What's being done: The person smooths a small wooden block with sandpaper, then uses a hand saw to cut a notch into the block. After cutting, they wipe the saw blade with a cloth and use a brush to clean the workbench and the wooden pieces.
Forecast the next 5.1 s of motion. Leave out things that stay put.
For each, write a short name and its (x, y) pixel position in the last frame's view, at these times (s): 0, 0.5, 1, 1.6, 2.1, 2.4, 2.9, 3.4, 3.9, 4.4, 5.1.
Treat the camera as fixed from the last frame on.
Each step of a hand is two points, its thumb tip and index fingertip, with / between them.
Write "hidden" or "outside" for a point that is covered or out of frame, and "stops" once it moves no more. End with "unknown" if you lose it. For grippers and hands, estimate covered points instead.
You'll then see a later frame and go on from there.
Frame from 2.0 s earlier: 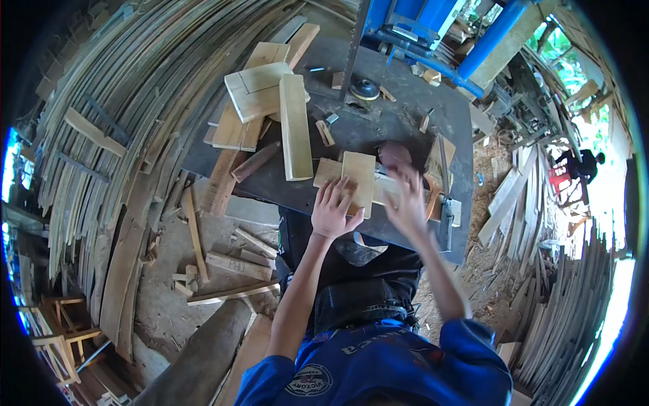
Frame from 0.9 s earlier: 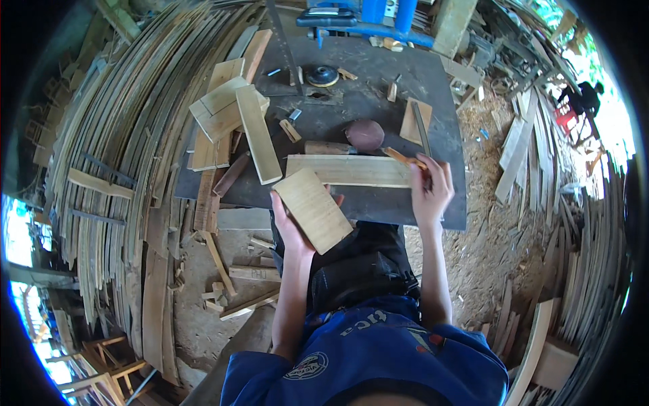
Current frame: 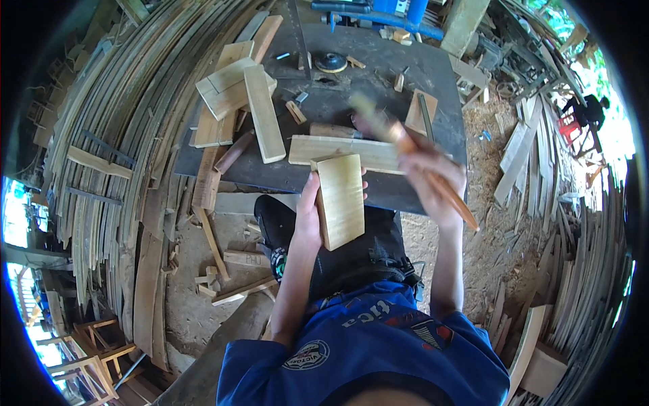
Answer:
small wooden block: (341, 201) (317, 170) (322, 185) (326, 184) (341, 176) (343, 176) (335, 175) (323, 165) (322, 160) (325, 171) (322, 189)
orange-handled paintbrush: (411, 150) (418, 128) (403, 125) stops
round reddish sandpaper disc: (369, 123) (369, 123) (369, 123) (360, 113) (355, 112) (369, 104) (405, 164) (441, 167) (455, 167) (434, 157) (335, 182)
left hand: (307, 168)/(345, 155) (315, 159)/(310, 149) (315, 194)/(312, 172) (322, 193)/(327, 175) (336, 181)/(343, 166) (338, 176)/(344, 162) (336, 173)/(336, 161) (328, 163)/(335, 148) (326, 158)/(333, 141) (329, 171)/(329, 159) (328, 194)/(323, 188)
right hand: (402, 169)/(402, 157) (428, 133)/(421, 128) (422, 139)/(403, 128) (359, 121)/(365, 99) (346, 126)/(363, 99) (362, 103)/(363, 100) (419, 142)/(405, 139) (465, 159)/(430, 140) (477, 167)/(448, 148) (446, 158)/(433, 140) (338, 192)/(330, 162)

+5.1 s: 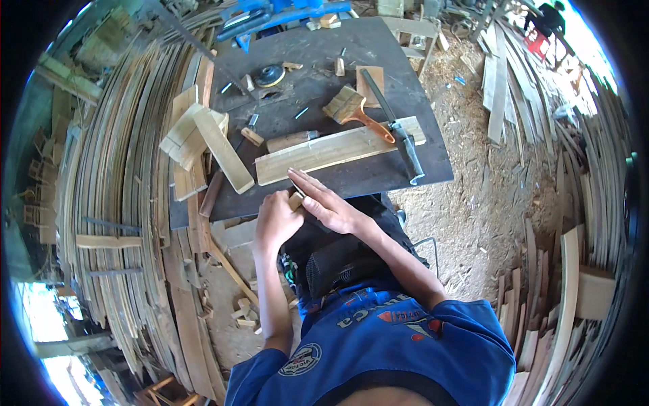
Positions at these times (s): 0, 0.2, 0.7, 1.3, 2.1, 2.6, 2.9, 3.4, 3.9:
small wooden block: (296, 201) (302, 194) (302, 199) (287, 198) (293, 192) (291, 188) (297, 189) (304, 182) (308, 187)
round reddish sandpaper disc: (302, 191) (308, 179) (293, 195) (298, 182) (325, 182) (322, 179) (323, 176) (330, 180) (322, 185)
left hand: (303, 203)/(298, 199) (306, 198)/(303, 195) (301, 203)/(297, 202) (296, 202)/(290, 191) (294, 197)/(292, 183) (291, 191)/(290, 180) (298, 196)/(293, 180) (309, 187)/(305, 170) (319, 193)/(317, 187)
right hand: (305, 201)/(292, 173) (312, 180)/(299, 165) (305, 192)/(288, 178) (306, 191)/(304, 173) (321, 196)/(325, 170) (315, 195)/(322, 168) (320, 192)/(325, 166) (325, 196)/(329, 160) (330, 197)/(316, 156)

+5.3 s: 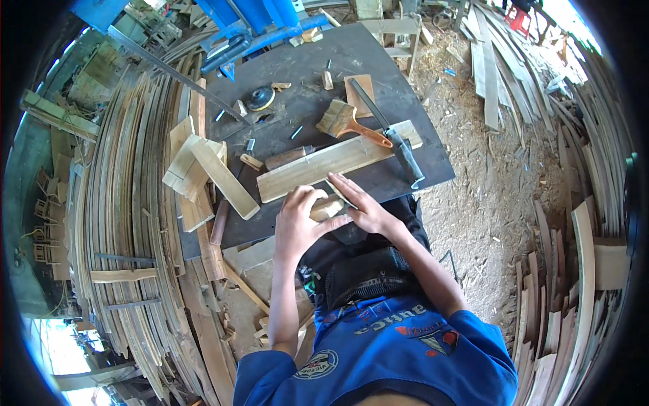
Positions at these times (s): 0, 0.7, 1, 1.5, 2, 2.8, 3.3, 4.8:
small wooden block: (327, 208) (311, 209) (308, 208) (296, 213) (286, 214) (290, 216) (290, 218) (287, 213)
round reddish sandpaper disc: (340, 193) (326, 201) (321, 205) (323, 201) (300, 195) (301, 199) (302, 206) (302, 198)
left hand: (338, 215)/(323, 197) (333, 225)/(292, 193) (331, 225)/(290, 194) (284, 210)/(270, 199) (280, 209)/(285, 214) (285, 221)/(287, 220) (278, 223)/(285, 224) (275, 219)/(281, 218)
right hand: (345, 211)/(331, 176) (337, 208)/(322, 194) (340, 211)/(319, 202) (330, 211)/(321, 194) (305, 194)/(291, 180) (300, 194)/(290, 191) (301, 199)/(295, 200) (307, 215)/(293, 188)

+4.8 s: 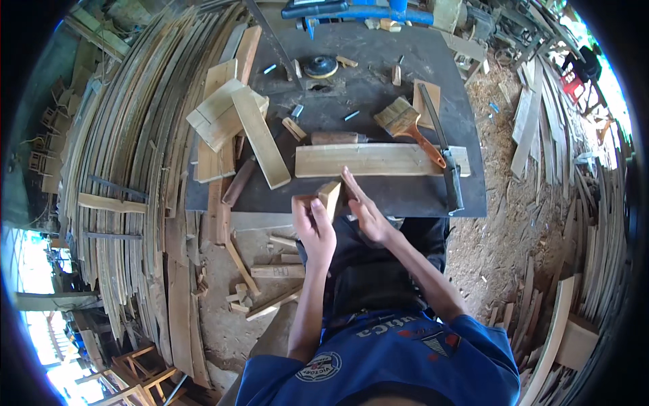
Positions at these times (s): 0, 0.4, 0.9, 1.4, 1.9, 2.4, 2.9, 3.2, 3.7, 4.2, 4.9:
small wooden block: (328, 201) (328, 206) (320, 201) (316, 207) (326, 208) (333, 214) (346, 199) (345, 200) (339, 198) (347, 193) (356, 184)
round reddish sandpaper disc: (347, 191) (340, 192) (327, 197) (319, 195) (326, 198) (350, 201) (347, 203) (346, 204) (338, 203) (332, 207) (369, 196)
left hand: (314, 204)/(318, 204) (313, 207)/(315, 205) (308, 202)/(312, 191) (297, 206)/(302, 195) (311, 212)/(311, 198) (339, 217)/(336, 200) (317, 195)/(322, 202) (316, 186)/(320, 194) (307, 176)/(308, 174) (311, 178)/(308, 175) (355, 196)/(338, 159)
right hand: (350, 211)/(339, 176) (347, 204)/(333, 178) (342, 207)/(324, 188) (336, 201)/(317, 183) (342, 206)/(323, 190) (356, 208)/(345, 182) (355, 224)/(334, 203) (359, 216)/(343, 190) (345, 219)/(339, 185) (346, 222)/(340, 187) (368, 220)/(357, 178)

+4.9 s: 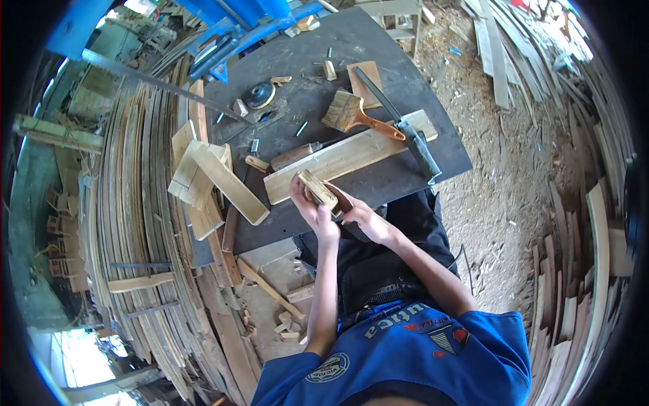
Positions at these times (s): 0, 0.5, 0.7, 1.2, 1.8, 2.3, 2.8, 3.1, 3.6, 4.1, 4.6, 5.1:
small wooden block: (318, 192) (307, 190) (318, 186) (315, 191) (315, 189) (316, 186) (320, 193) (320, 193) (321, 192) (322, 199) (317, 195) (304, 224)
round reddish sandpaper disc: (339, 197) (302, 182) (310, 167) (309, 171) (282, 184) (341, 176) (332, 195) (315, 210) (312, 196) (310, 183) (326, 181) (320, 203)
left hand: (317, 205)/(297, 174) (306, 203)/(305, 176) (316, 201)/(308, 172) (312, 208)/(307, 176) (305, 200)/(307, 171) (304, 199)/(318, 171) (288, 170)/(307, 182) (302, 160)/(315, 174) (295, 169)/(306, 179) (295, 178)/(305, 186) (289, 178)/(302, 179) (266, 224)/(283, 202)
right hand: (345, 220)/(323, 184) (314, 197)/(300, 172) (318, 177)/(304, 161) (317, 185)/(305, 171) (309, 200)/(291, 185) (346, 171)/(338, 178) (329, 213)/(320, 177) (317, 216)/(300, 185) (301, 201)/(310, 169) (302, 185)/(313, 172) (325, 177)/(317, 175) (321, 215)/(316, 192)

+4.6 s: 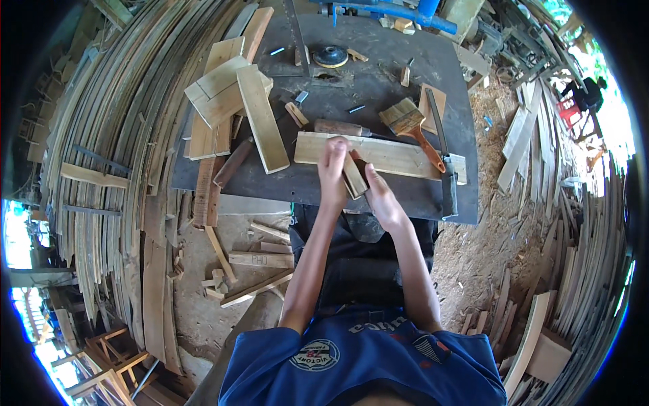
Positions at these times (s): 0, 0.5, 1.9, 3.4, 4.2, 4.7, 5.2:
small wooden block: (352, 176) (319, 196) (380, 190) (374, 194) (381, 200) (373, 200) (351, 178)
round reddish sandpaper disc: (362, 167) (344, 184) (400, 192) (388, 187) (396, 177) (380, 196) (378, 198)
left hand: (335, 146)/(344, 153) (284, 177)/(306, 164) (383, 174)/(380, 184) (369, 205)/(375, 191) (374, 213)/(374, 203) (366, 208)/(373, 192) (355, 187)/(351, 175)
right hand: (369, 164)/(352, 157) (343, 196)/(342, 172) (403, 185)/(388, 161) (392, 196)/(382, 161) (401, 180)/(382, 158) (392, 205)/(376, 173) (384, 197)/(370, 186)

